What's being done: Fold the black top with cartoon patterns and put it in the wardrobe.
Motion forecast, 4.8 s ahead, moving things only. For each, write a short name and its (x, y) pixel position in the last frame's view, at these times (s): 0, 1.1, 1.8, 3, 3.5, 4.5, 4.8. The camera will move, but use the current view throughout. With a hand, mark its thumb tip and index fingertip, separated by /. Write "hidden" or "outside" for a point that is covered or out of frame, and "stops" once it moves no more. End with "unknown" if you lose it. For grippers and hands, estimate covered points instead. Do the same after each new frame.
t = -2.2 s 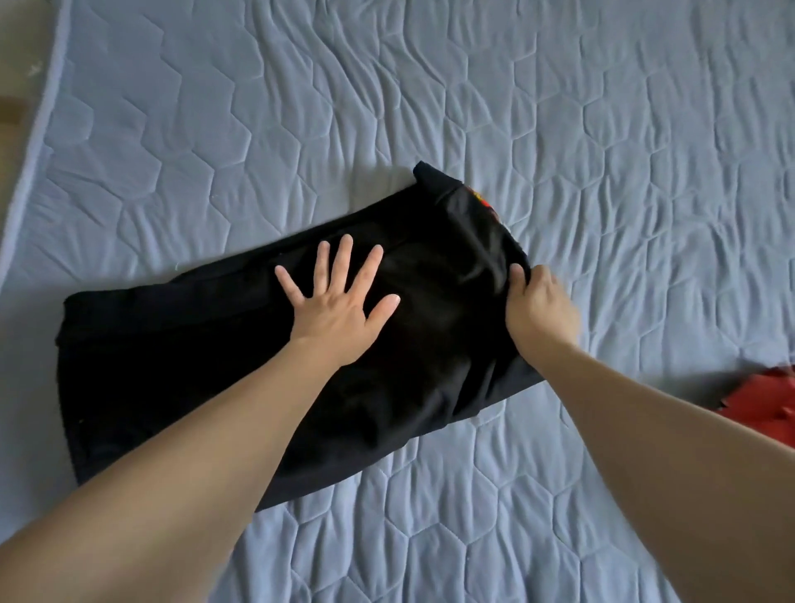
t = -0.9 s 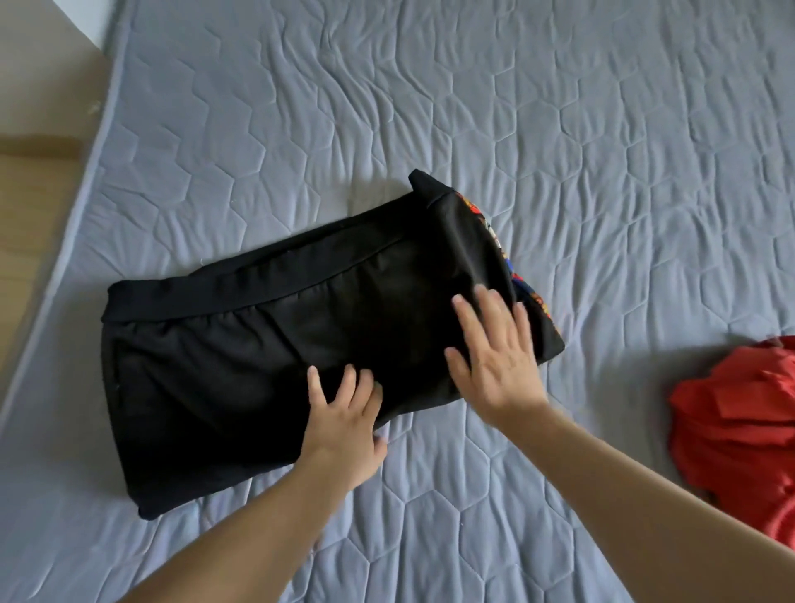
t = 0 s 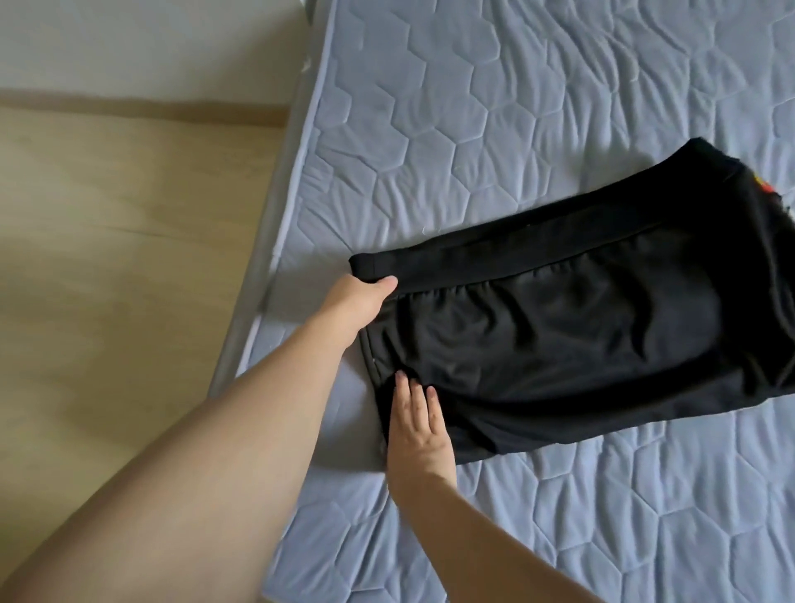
black top with cartoon patterns: (578, 323) outside (711, 320) (697, 305) (689, 301) (668, 281) (692, 275)
left hand: (391, 276)/(369, 287) outside/(787, 107) (760, 153)/(714, 184) (762, 214)/(772, 179) (733, 195)/(712, 149) (685, 433)/(705, 393) (730, 425)/(753, 372)
right hand: (398, 434)/(401, 381) outside outside outside (772, 247)/(775, 275) (721, 269)/(729, 221) (758, 290)/(760, 234)

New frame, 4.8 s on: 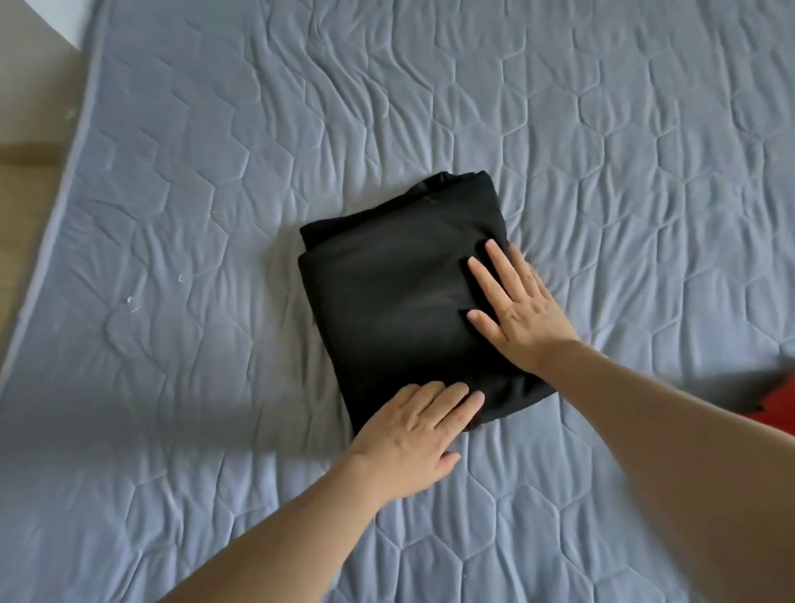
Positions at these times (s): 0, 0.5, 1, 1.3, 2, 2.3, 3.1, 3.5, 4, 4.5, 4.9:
black top with cartoon patterns: (416, 305) (415, 304) (432, 315) (435, 323) (435, 378) (422, 387) hidden hidden hidden hidden hidden
left hand: (456, 450)/(473, 395) (423, 459)/(453, 447) (415, 305)/(409, 254) (394, 239)/(361, 215) (411, 285)/(383, 290) (385, 305)/(367, 310) unknown
right hand: (469, 315)/(472, 260) (523, 380)/(506, 317) (458, 239)/(504, 245) (447, 204)/(478, 226) (540, 341)/(587, 392) (510, 357)/(514, 374) unknown

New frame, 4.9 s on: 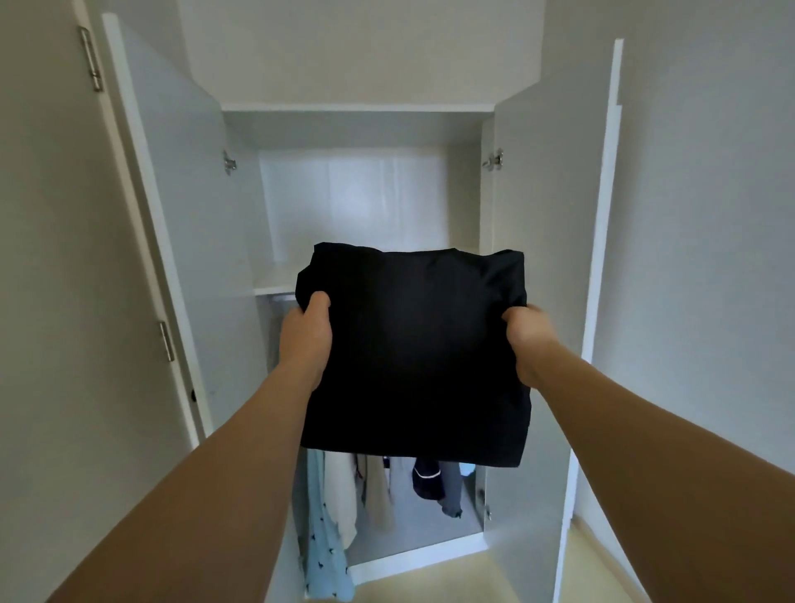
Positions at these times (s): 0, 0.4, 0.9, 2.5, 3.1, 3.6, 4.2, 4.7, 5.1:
black top with cartoon patterns: (416, 353) (375, 304) (358, 259) (300, 260) (298, 260) (304, 253) (308, 237) (307, 246) (307, 246)
left hand: (326, 295)/(337, 306) (320, 276)/(326, 284) (308, 252)/(310, 255) unknown
right hand: (510, 320)/(497, 312) (437, 285)/(434, 281) (386, 230)/(385, 231) (301, 245)/(303, 250) (301, 246)/(303, 249) (307, 242)/(308, 244) (351, 239)/(352, 232) (413, 247)/(418, 239) (470, 281)/(478, 271)

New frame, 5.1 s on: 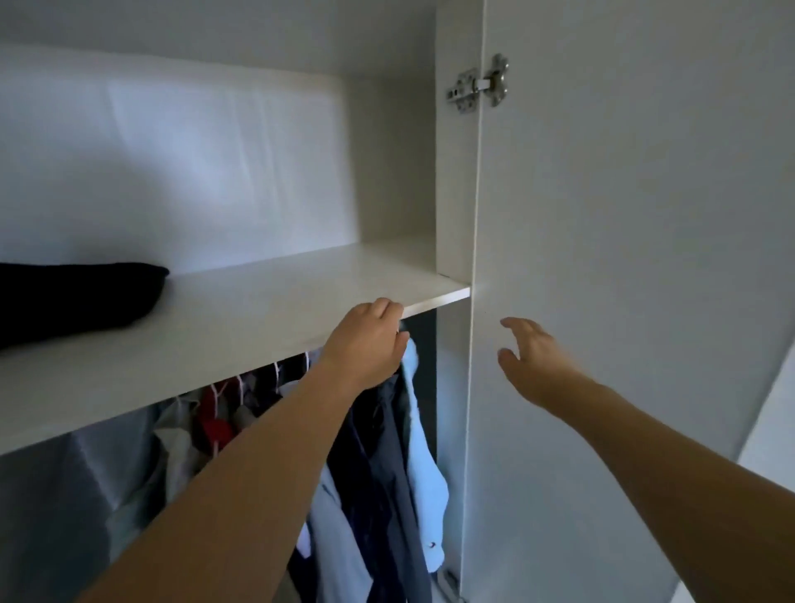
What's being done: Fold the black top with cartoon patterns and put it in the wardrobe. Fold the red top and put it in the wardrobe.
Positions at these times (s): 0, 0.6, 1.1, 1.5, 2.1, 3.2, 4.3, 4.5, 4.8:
left hand: (403, 328)/(396, 312) outside/(760, 597) unknown
right hand: (500, 347)/(502, 318) outside unknown

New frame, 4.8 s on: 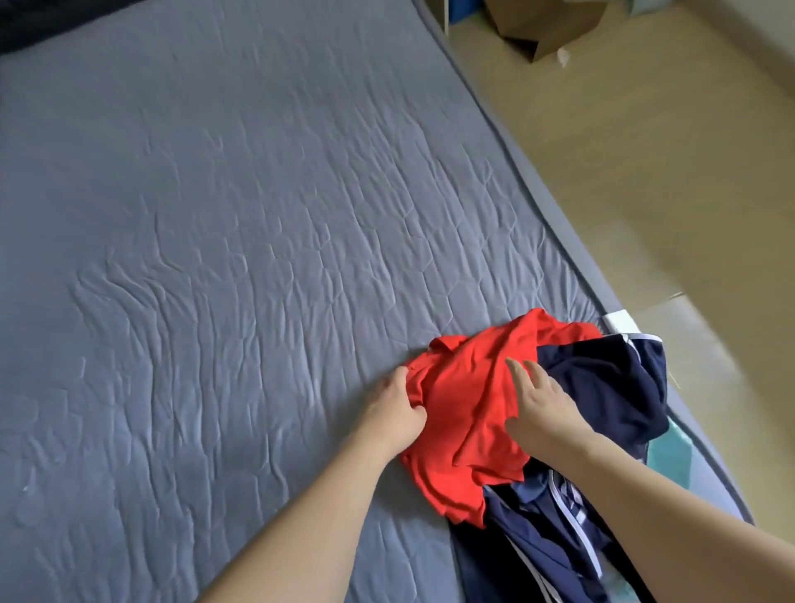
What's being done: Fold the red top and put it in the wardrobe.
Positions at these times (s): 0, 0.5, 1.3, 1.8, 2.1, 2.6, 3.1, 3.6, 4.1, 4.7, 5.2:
red polo shirt: (475, 410) (447, 407) (208, 526) (262, 551) (259, 554) (126, 567) hidden hidden outside (167, 504) (212, 485)
left hand: (421, 405)/(404, 368) (319, 380)/(324, 385) outside outside outside outside unknown
right hand: (513, 418)/(510, 355) (484, 424)/(486, 428) outside/(226, 594) (149, 566)/(145, 521) (146, 546)/(161, 523) outside unknown

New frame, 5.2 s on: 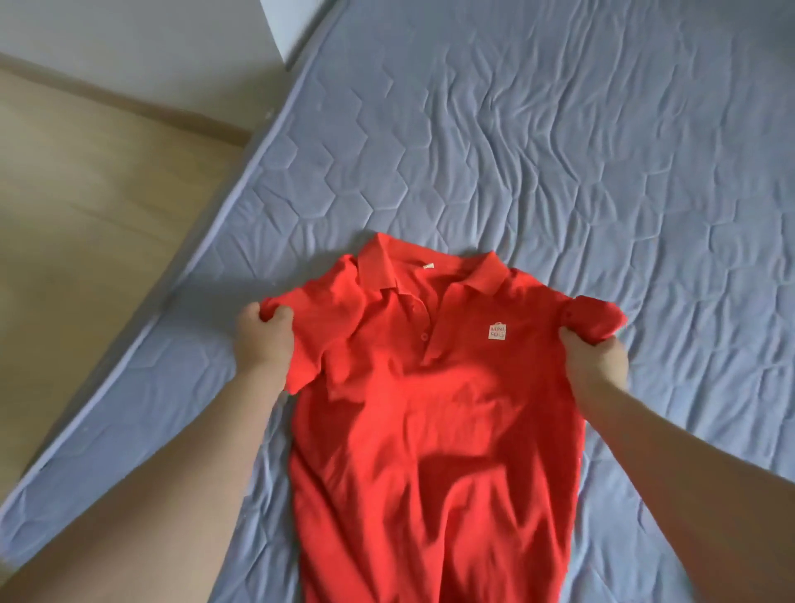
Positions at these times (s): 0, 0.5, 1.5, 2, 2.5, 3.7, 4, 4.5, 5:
red polo shirt: (435, 429) (439, 432) (452, 456) (445, 471) (440, 460) (426, 512) (418, 488) (397, 448) (399, 424)
left hand: (283, 304)/(274, 313) (311, 310)/(292, 266) (377, 477)/(342, 447) (287, 589)/(263, 587) outside outside/(321, 595) (274, 506)/(273, 490) (279, 327)/(264, 336) (269, 318)/(270, 334)
right hand: (561, 323)/(576, 336) (649, 355)/(666, 358) (525, 558)/(535, 551) outside outside outside (438, 574)/(446, 536) (349, 288)/(378, 251) (361, 258)/(361, 263)

